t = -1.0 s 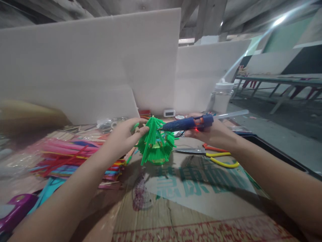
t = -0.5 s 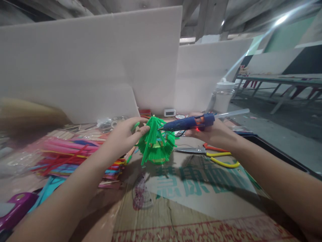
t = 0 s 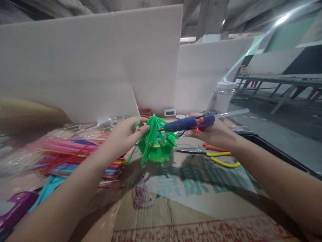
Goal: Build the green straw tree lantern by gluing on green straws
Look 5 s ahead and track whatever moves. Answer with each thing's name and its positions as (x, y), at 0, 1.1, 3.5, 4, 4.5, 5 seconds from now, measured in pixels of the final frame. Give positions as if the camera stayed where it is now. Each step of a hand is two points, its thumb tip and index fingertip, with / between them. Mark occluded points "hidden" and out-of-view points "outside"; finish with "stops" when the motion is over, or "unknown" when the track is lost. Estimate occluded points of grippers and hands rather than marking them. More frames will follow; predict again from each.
blue hot glue gun: (191, 123) (189, 127) (180, 119) stops
long green straw: hidden hidden (109, 131) (145, 146) (168, 162) (166, 160)
left hand: (150, 126)/(149, 122) (149, 126)/(149, 122) (104, 95)/(116, 97) (127, 107)/(135, 114) (163, 121)/(162, 122) (151, 113)/(156, 111)
right hand: (181, 134)/(181, 125) (181, 138)/(177, 127) (177, 123)/(178, 122) (206, 105)/(204, 111) (162, 154)/(166, 159) (162, 149)/(166, 156)

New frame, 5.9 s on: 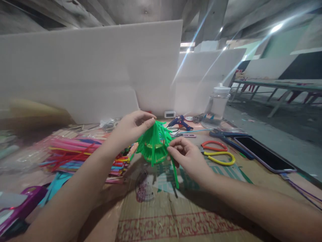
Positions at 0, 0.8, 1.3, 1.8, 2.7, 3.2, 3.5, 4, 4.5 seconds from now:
long green straw: (172, 159) (173, 165) (174, 163) (175, 162) (162, 160) (161, 161) (160, 161) (160, 160) (165, 158)
left hand: (156, 120)/(156, 119) (157, 123)/(157, 121) (159, 124)/(157, 122) (158, 130)/(158, 122) (158, 133)/(159, 123) (160, 131)/(160, 123) (159, 132)/(160, 123) (159, 131)/(161, 123) (154, 128)/(158, 119)
right hand: (166, 148)/(170, 149) (164, 149)/(170, 151) (165, 151)/(170, 152) (166, 152)/(166, 147) (163, 132)/(164, 139) (160, 137)/(159, 140) (160, 137)/(161, 140) (161, 137)/(162, 140) (163, 146)/(175, 155)

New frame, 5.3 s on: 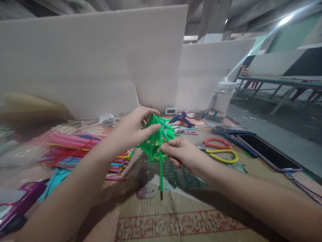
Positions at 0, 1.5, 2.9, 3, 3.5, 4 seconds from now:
green straw tree lantern: (156, 139) (163, 142) (160, 136) stops
long green straw: (161, 162) (160, 157) (160, 151) stops
left hand: (159, 125)/(159, 115) (164, 130)/(171, 120) (150, 107)/(153, 108) (146, 105)/(148, 113) (147, 109)/(144, 114) (148, 110)/(146, 114)
right hand: (158, 146)/(161, 153) (166, 134)/(163, 137) (182, 115)/(186, 125) (182, 115)/(187, 126) (179, 120)/(180, 125) (189, 110)/(197, 126)

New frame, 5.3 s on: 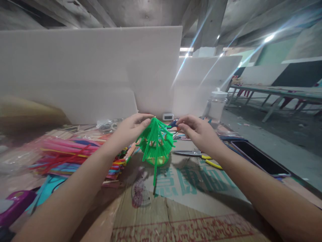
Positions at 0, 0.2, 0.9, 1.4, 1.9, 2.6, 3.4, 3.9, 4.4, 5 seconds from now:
long green straw: (156, 157) (156, 157) (157, 156) (156, 155) (157, 155) (160, 158) (165, 153) stops
left hand: (152, 120)/(153, 118) (153, 122)/(154, 118) (159, 134)/(156, 115) (156, 129)/(156, 117) (153, 127)/(152, 117) (156, 134)/(156, 118) (163, 135)/(161, 118) (162, 133)/(159, 117) (160, 128)/(159, 115) (146, 115)/(146, 127)
right hand: (179, 124)/(177, 126) (183, 125)/(176, 124) (175, 127)/(178, 136) (182, 129)/(184, 134) (162, 150)/(157, 152) (163, 143)/(164, 144) (163, 140)/(167, 142) (164, 138)/(168, 141) stops

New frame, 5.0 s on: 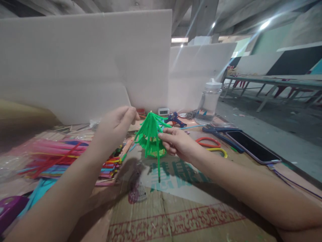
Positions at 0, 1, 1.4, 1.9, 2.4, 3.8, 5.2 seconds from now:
left hand: (135, 110)/(137, 123) (149, 123)/(146, 108) (154, 130)/(151, 111) (154, 132)/(153, 112) (134, 109)/(135, 116) (148, 126)/(151, 116) (147, 120)/(147, 113)
right hand: (156, 134)/(163, 137) (156, 135)/(162, 137) (155, 135)/(161, 138) (155, 135)/(161, 137) (154, 136)/(160, 139) (156, 133)/(159, 141) (183, 124)/(185, 129)

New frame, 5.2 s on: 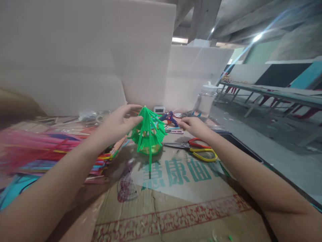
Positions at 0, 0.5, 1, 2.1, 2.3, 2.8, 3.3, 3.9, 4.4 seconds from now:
red and yellow handled scissors: (191, 148) (197, 141) (203, 134) (184, 149) stops
left hand: (143, 117)/(143, 109) (145, 116)/(144, 110) (143, 115)/(145, 107) (150, 133)/(148, 104) (150, 133)/(149, 104) (151, 134)/(152, 105) (150, 135)/(154, 107) (150, 134)/(154, 106) (151, 134)/(149, 105)

